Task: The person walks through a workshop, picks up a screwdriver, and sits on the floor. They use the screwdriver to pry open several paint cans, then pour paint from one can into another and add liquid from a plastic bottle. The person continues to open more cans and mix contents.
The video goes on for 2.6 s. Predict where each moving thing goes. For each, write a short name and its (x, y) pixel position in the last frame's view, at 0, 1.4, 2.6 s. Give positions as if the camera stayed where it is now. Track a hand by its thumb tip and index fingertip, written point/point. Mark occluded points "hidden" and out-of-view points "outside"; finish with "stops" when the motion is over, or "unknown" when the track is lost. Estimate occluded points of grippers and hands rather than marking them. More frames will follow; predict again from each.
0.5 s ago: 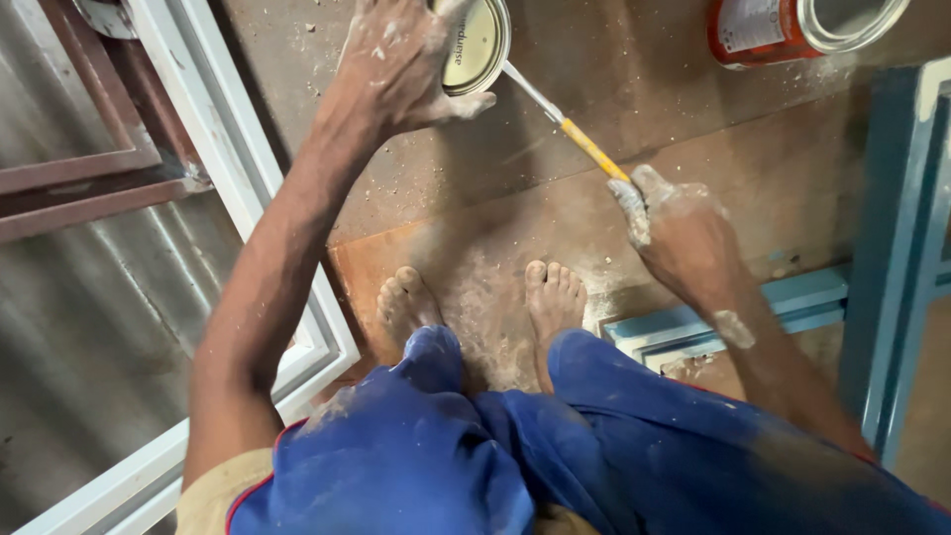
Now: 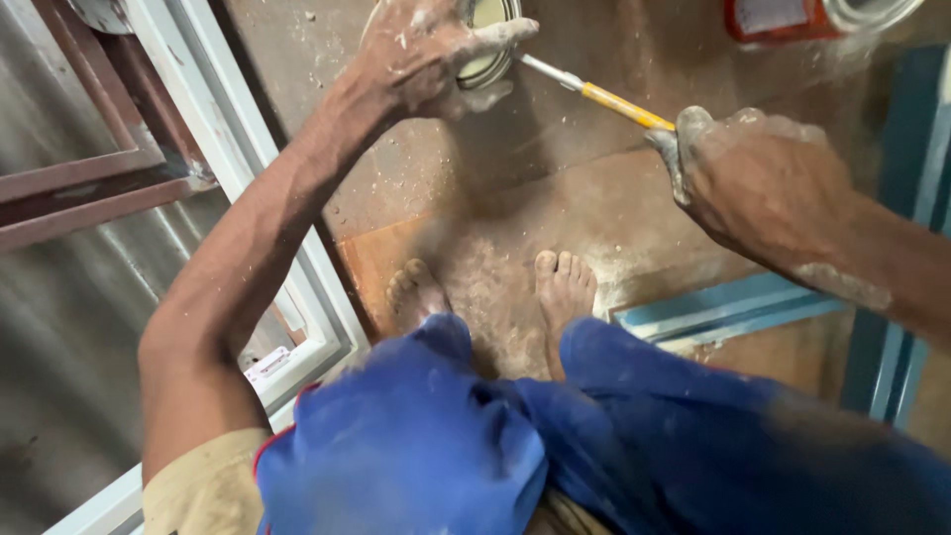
long yellow screwdriver with green handle: (632, 111) (628, 167) (614, 152)
left hand: (498, 94)/(530, 30) (482, 111)/(521, 33) (497, 69)/(503, 6)
right hand: (666, 150)/(710, 159) (708, 261)/(738, 272) (677, 249)/(695, 245)

